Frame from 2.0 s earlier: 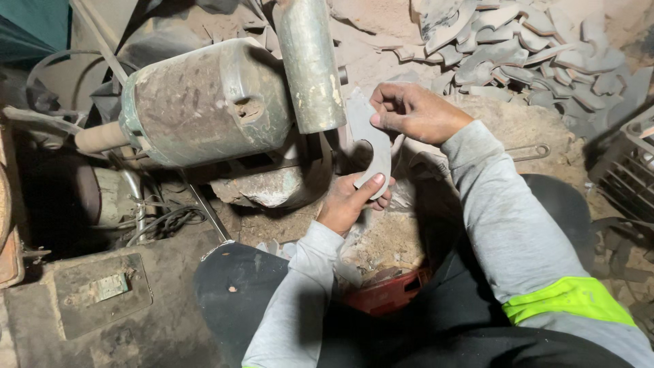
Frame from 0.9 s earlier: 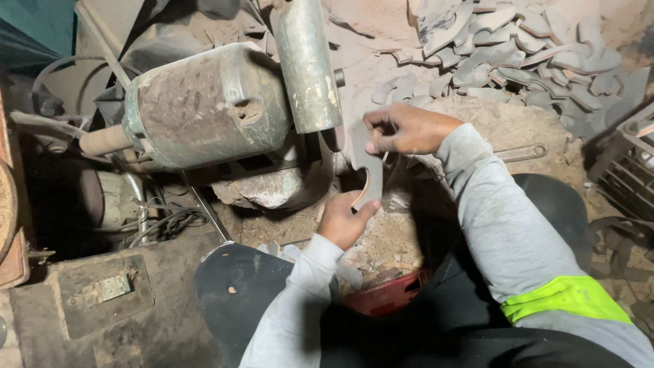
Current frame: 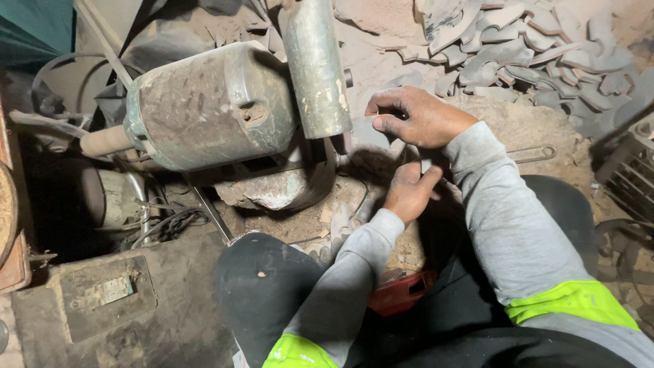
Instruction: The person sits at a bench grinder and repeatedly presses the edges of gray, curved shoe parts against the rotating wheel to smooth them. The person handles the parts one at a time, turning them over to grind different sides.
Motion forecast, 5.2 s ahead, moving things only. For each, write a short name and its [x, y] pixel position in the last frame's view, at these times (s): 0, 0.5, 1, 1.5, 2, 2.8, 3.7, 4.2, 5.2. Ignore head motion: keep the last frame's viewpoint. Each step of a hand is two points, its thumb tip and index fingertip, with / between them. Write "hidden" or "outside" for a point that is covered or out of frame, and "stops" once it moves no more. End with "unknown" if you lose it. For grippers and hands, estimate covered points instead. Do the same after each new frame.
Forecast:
gray curved shoe part with yellowish patch: [393, 143] [390, 141] [386, 151] [368, 139] [366, 146] [369, 138] [371, 158] [371, 150] [391, 168]
left hand: [439, 168]/[441, 175] [439, 167]/[442, 173] [391, 172]/[403, 176] [361, 173]/[354, 164] [392, 181]/[391, 161] [389, 158]/[401, 155] [394, 189]/[399, 173] [397, 176]/[412, 167] [360, 163]/[380, 173]
right hand: [373, 124]/[374, 117] [372, 123]/[375, 117] [368, 104]/[375, 103] [380, 127]/[375, 114] [374, 121]/[382, 121] [362, 106]/[376, 107] [370, 136]/[385, 134] [362, 121]/[370, 121] [388, 171]/[390, 166]

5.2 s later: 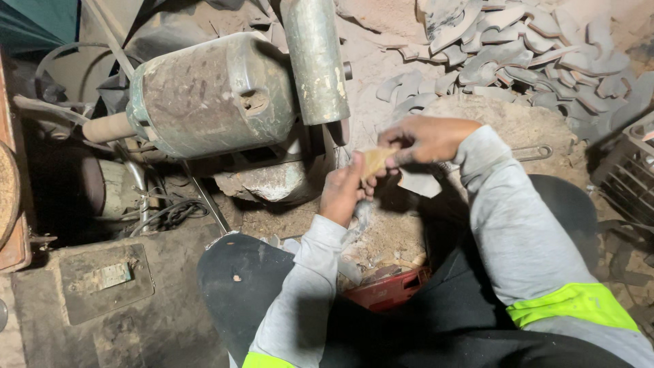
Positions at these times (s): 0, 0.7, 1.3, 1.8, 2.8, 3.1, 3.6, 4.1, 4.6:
gray curved shoe part with yellowish patch: [388, 164] [359, 120] [367, 141] [362, 131] [360, 128] [382, 159] [367, 130] [359, 112] [357, 126]
left hand: [358, 158]/[378, 169] [370, 159]/[361, 153] [383, 163]/[392, 162] [377, 152]/[392, 148] [378, 152]/[389, 152] [415, 186]/[416, 185] [372, 166]/[357, 142] [370, 152]/[366, 146] [368, 147]/[364, 137]
right hand: [386, 166]/[388, 162] [365, 135]/[364, 113] [368, 131]/[377, 135] [361, 122]/[371, 125] [358, 118]/[371, 124] [388, 161]/[402, 161] [373, 134]/[376, 122] [366, 132]/[365, 101] [360, 127]/[360, 97]

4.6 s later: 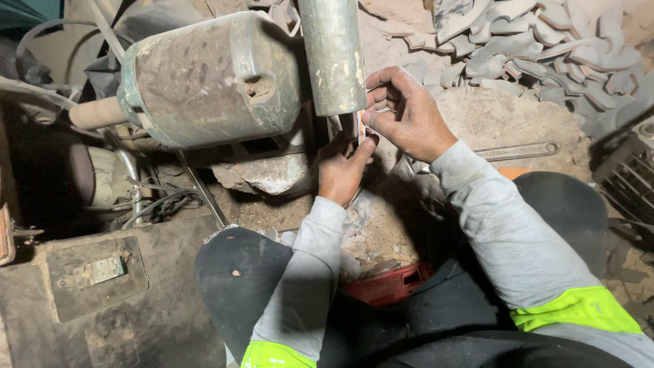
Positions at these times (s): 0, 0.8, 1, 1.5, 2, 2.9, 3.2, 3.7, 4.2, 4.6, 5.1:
gray curved shoe part with yellowish patch: [362, 118] [363, 146] [378, 153] [360, 123] [370, 116] [363, 121] [364, 128] [370, 129] [372, 155] [390, 152] [376, 129]
left hand: [372, 139]/[368, 129] [380, 190]/[363, 167] [376, 184]/[351, 157] [373, 158]/[365, 140] [379, 161]/[365, 138] [377, 148]/[372, 133] [377, 168]/[369, 147] [377, 173]/[358, 144] [364, 182]/[346, 156] [385, 182]/[363, 159] [389, 170]/[369, 143]
right hand: [366, 118]/[367, 86] [374, 167]/[369, 147] [388, 168]/[372, 141] [365, 129]/[367, 109] [378, 140]/[376, 112] [368, 120]/[371, 95] [372, 141]/[372, 118] [380, 143]/[378, 120] [383, 166]/[376, 131] [395, 142]/[382, 109] [387, 133]/[394, 107]

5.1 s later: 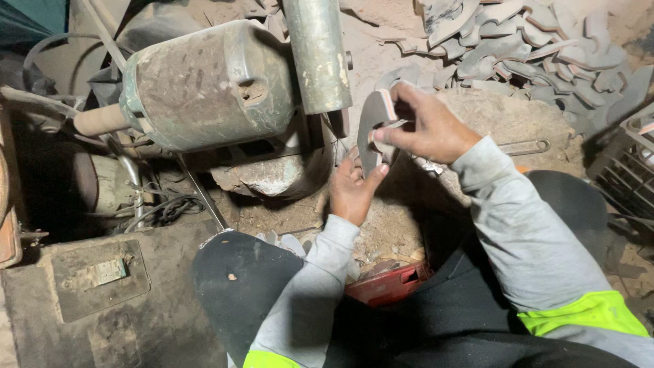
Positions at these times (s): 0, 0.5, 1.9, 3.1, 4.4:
gray curved shoe part with yellowish patch: [370, 131] [360, 128] [364, 144] [363, 133] [361, 150]
left hand: [384, 170]/[364, 145] [368, 160]/[368, 140] [370, 179]/[356, 151] [371, 170]/[366, 144] [373, 186]/[359, 159]
right hand: [380, 134]/[386, 109] [360, 126]/[365, 104] [367, 153]/[371, 130] [366, 130]/[373, 116] [377, 150]/[372, 116]

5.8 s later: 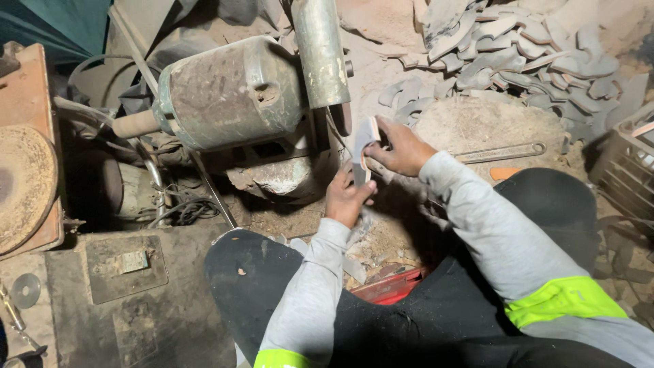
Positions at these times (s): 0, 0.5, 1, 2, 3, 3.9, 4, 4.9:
gray curved shoe part with yellowish patch: [361, 146] [357, 163] [180, 264] hidden hidden hidden hidden hidden
gray curved shoe part: hidden hidden hidden [350, 224] [381, 138] [379, 131] [381, 136] [377, 152]
left hand: [371, 184]/[356, 157] [369, 198]/[359, 174] [212, 288]/[163, 275] [259, 362]/[248, 340] [418, 177]/[425, 181] [423, 170]/[419, 187] [424, 178]/[430, 186] [420, 169]/[414, 164]
right hand: [366, 150]/[370, 130] [372, 167]/[368, 151] [377, 205]/[374, 196] [341, 191]/[350, 195] [369, 122]/[376, 113] [365, 114]/[376, 111] [363, 121]/[370, 104] [369, 135]/[384, 126]

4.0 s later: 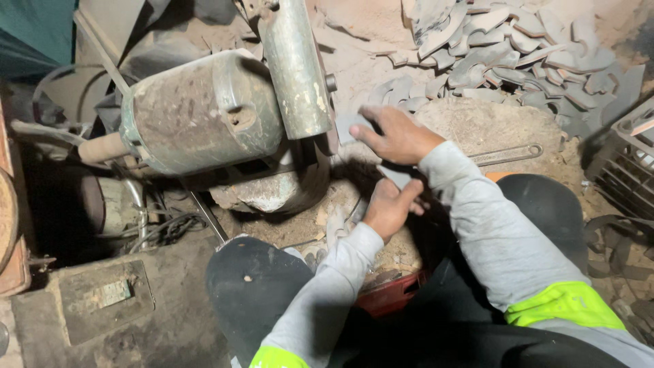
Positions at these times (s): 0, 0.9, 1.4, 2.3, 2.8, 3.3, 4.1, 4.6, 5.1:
gray curved shoe part: [372, 143] [368, 159] [389, 112] [368, 117] [355, 130] [351, 120] [364, 144] [376, 140] [362, 133]
left hand: [418, 186]/[424, 193] [413, 175]/[408, 169] [434, 103]/[443, 89] [430, 122]/[443, 104] [392, 170]/[390, 168] [372, 155]/[373, 162] [418, 170]/[417, 179] [374, 175]/[373, 168] [381, 173]/[383, 171]
right hand: [351, 130]/[359, 110] [359, 145]/[374, 134] [357, 128]/[368, 126] [358, 120]/[371, 119] [358, 122]/[369, 117] [353, 112]/[363, 106] [368, 142]/[376, 135] [392, 123]/[399, 123] [365, 118]/[371, 127]

